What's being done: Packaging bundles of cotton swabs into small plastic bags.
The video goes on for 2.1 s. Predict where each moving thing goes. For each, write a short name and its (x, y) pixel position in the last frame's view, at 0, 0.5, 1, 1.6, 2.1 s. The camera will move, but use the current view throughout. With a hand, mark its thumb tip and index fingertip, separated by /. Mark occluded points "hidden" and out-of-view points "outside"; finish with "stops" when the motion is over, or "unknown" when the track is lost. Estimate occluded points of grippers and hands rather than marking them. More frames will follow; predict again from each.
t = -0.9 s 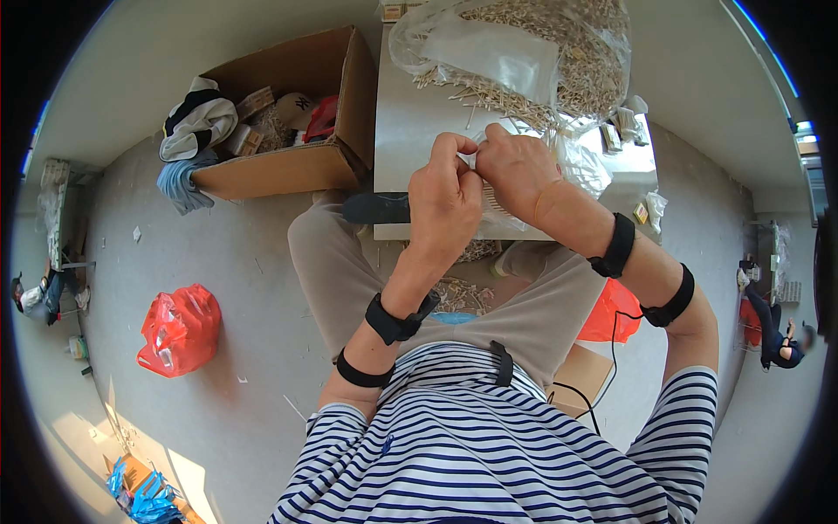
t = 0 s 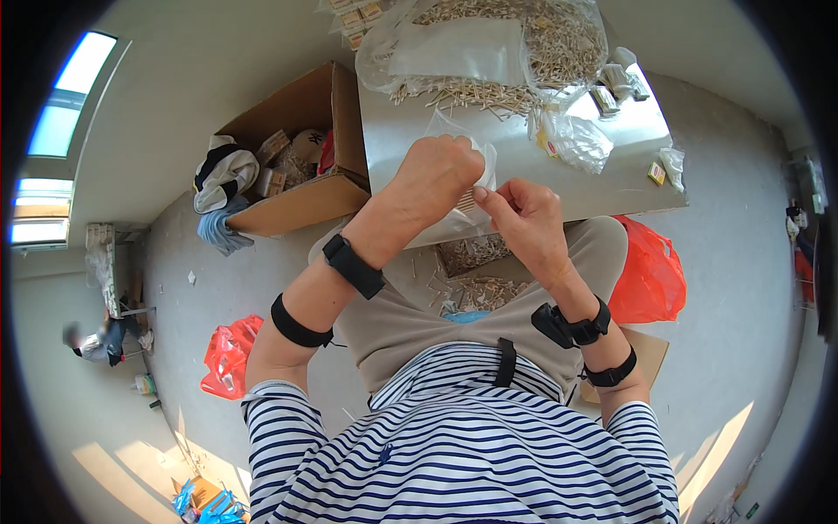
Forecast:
left hand: (460, 177)/(461, 168) (452, 172)/(445, 163) (451, 166)/(441, 163) (446, 160)/(444, 161) (440, 176)/(444, 166)
right hand: (479, 194)/(498, 211) (468, 185)/(487, 202) (487, 188)/(492, 200) (486, 196)/(491, 205) (576, 136)/(587, 141)

